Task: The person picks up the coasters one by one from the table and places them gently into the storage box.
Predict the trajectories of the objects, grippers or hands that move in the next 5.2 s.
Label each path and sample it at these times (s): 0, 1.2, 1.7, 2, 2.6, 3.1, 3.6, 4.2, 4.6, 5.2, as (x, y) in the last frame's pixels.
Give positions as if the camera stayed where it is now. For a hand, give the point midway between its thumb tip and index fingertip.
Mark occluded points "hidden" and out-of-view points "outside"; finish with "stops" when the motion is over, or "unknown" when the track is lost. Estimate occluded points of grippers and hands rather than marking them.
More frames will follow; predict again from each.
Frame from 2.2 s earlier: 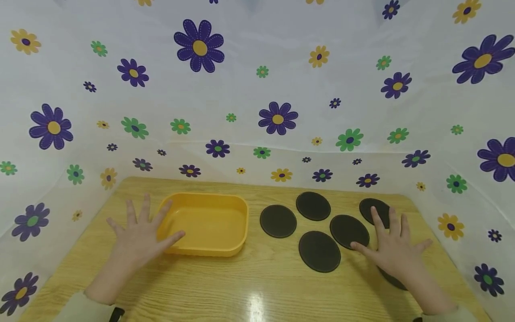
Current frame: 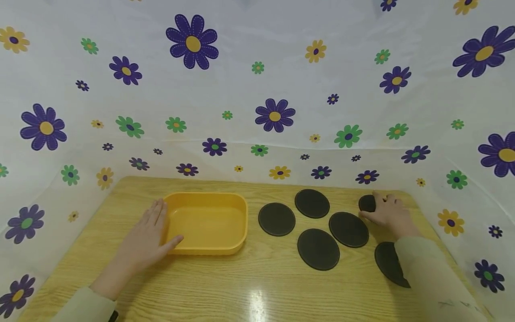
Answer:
round black coaster: (374, 207) (370, 207) (354, 200) (340, 196) (308, 197) (278, 197) (242, 201) (217, 215) (214, 222) (216, 226)
right hand: (365, 201) (363, 199) (346, 195) (333, 195) (303, 194) (273, 195) (239, 200) (214, 215) (210, 222) (210, 225)

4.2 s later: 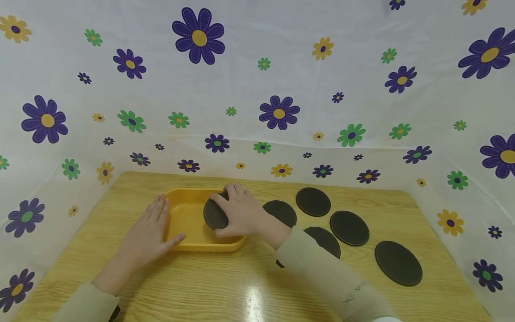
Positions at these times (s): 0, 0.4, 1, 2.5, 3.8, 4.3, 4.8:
round black coaster: (219, 212) (216, 219) (218, 223) stops
round black coaster: (278, 216) (278, 216) (278, 216) (278, 216) (277, 215) (275, 210) (267, 201)
right hand: (216, 212) (212, 219) (212, 222) (264, 205) (266, 216) (266, 209) (260, 200)

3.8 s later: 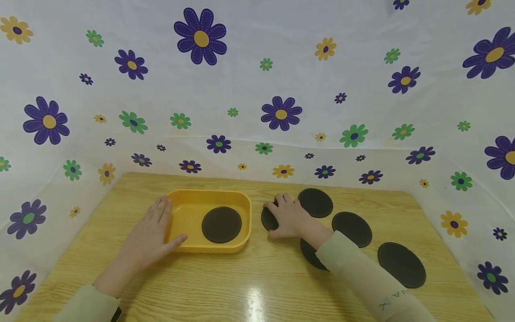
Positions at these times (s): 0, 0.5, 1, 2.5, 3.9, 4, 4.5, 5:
round black coaster: (278, 216) (277, 211) (269, 202) (220, 217) (221, 224) stops
right hand: (268, 217) (268, 209) (261, 201) (213, 216) (220, 214) (224, 212) (251, 196) (273, 193)

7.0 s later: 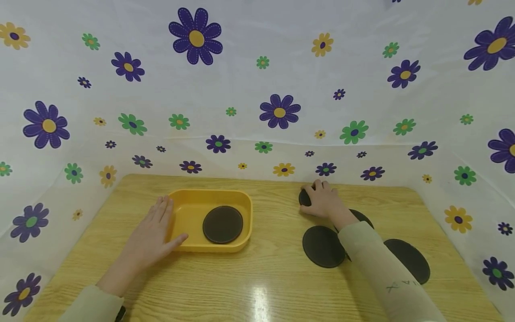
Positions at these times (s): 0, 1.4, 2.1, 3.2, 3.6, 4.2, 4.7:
round black coaster: (314, 199) (288, 188) (259, 196) (224, 215) (223, 219) (224, 221) (228, 223)
right hand: (301, 196) (279, 188) (250, 197) (215, 217) (214, 221) (215, 221) (219, 219)

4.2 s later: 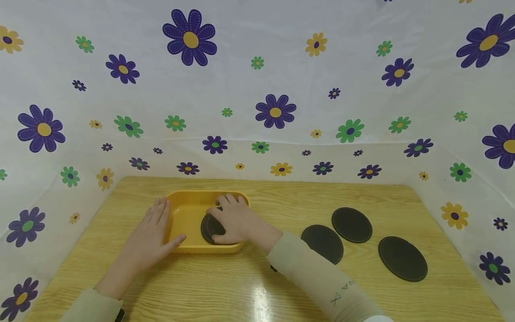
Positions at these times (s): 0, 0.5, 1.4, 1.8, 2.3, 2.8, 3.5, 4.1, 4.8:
round black coaster: (323, 245) (323, 245) (323, 245) (323, 245) (323, 245) (321, 244) (321, 244) (320, 242) (294, 220)
right hand: (213, 222) (217, 219) (261, 225) (283, 226) (300, 231) (307, 240) (307, 242) (308, 241) (285, 219)

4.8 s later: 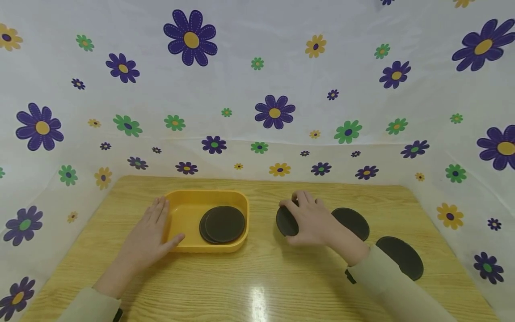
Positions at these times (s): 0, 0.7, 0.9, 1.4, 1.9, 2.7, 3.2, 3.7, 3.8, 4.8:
round black coaster: (293, 220) (250, 205) (240, 205) (220, 213) (220, 223) stops
right hand: (284, 219) (243, 207) (233, 207) (214, 214) (210, 222) (211, 223) (221, 215) (254, 205) (263, 203) (317, 209)

